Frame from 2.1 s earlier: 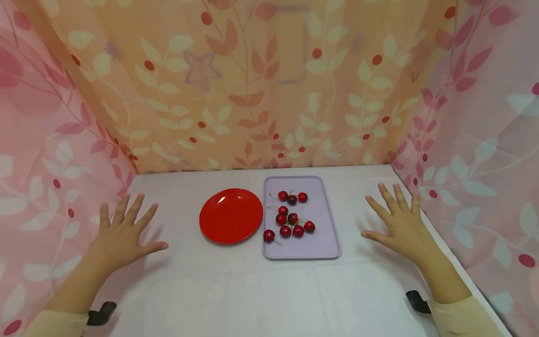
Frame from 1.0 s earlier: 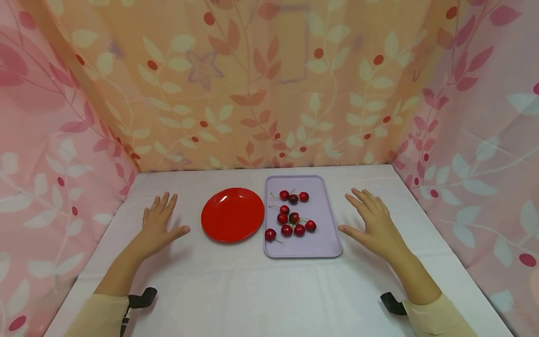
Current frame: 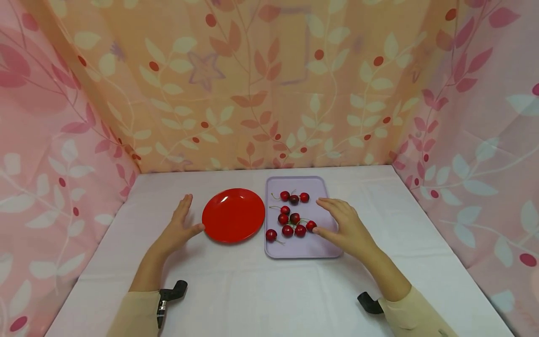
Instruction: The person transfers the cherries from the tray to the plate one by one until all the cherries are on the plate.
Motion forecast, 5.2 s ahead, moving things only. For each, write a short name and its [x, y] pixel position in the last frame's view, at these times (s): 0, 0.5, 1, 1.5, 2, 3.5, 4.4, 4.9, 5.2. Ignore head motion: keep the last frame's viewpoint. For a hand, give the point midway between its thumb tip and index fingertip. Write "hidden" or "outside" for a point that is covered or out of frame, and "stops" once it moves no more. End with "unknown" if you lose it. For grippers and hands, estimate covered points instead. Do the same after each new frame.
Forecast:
red cherry: [271, 235] [271, 235] [271, 235] [271, 235] [271, 235] [271, 233] [280, 241] [269, 221] [258, 213]
left hand: [195, 211] [201, 215] [206, 222] [210, 225] stops
right hand: [314, 217] [300, 222] [286, 224] [283, 233] [283, 242] [281, 244] [278, 235] [267, 215] [254, 206]

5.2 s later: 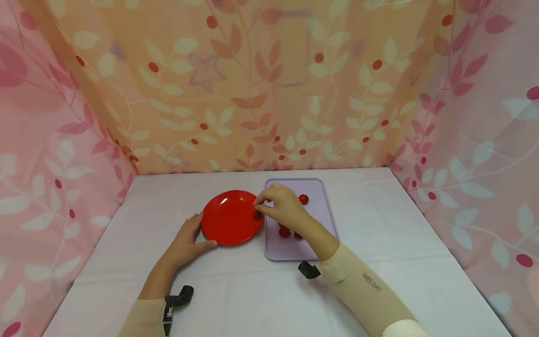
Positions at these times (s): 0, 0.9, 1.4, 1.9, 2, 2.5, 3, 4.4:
red cherry: [258, 214] [232, 211] [229, 214] [221, 218] stops
right hand: [254, 208] [226, 203] [223, 208] [228, 200] [229, 199] [240, 200] [256, 203] [299, 207]

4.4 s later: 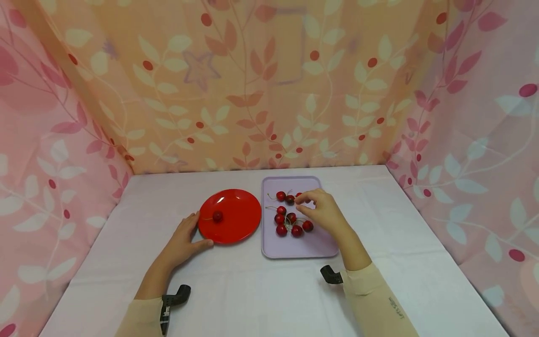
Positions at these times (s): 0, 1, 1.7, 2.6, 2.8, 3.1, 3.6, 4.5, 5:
dark red cherry: [291, 218] [291, 218] [292, 218] [294, 218] [292, 218] [290, 216] [282, 212] [245, 200] [232, 203]
right hand: [295, 206] [297, 224] [299, 223] [295, 214] [293, 213] [291, 212] [282, 207] [244, 194] [230, 197]

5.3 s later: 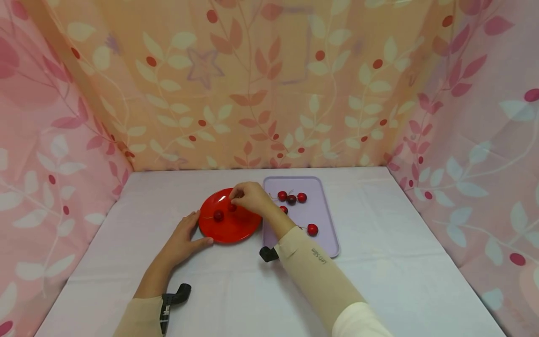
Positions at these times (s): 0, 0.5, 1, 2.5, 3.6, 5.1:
red cherry: [312, 229] [312, 229] [312, 229] [312, 229] [313, 232] [311, 213]
right hand: [229, 201] [227, 203] [237, 200] [291, 212] [300, 227] [311, 210]

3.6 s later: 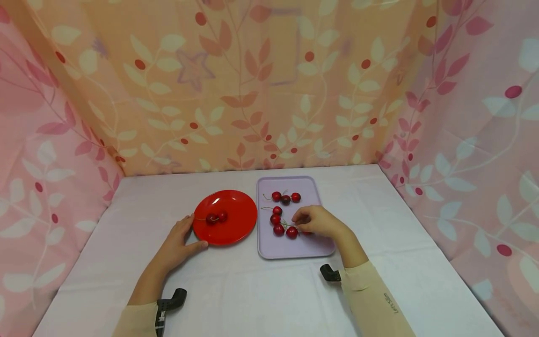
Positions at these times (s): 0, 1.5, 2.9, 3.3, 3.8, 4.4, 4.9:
red cherry: [307, 231] [305, 213] [256, 206] [235, 214] [222, 223] [218, 228] [220, 228]
right hand: [295, 227] [305, 210] [258, 199] [236, 205] [223, 216] stops

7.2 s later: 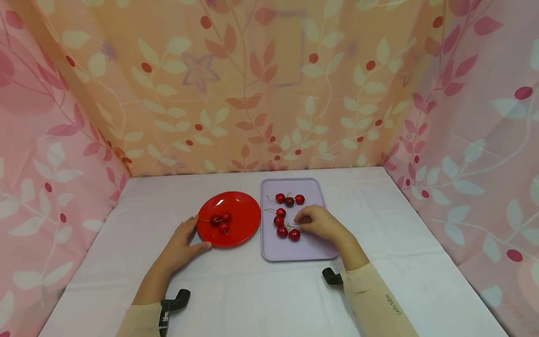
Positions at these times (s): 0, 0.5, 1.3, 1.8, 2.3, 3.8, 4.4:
red cherry: [279, 221] [279, 221] [283, 221] [285, 213] [281, 210] [231, 225] [228, 226]
right hand: [296, 227] [295, 227] [298, 218] [302, 212] [297, 206] [240, 213] [236, 213]

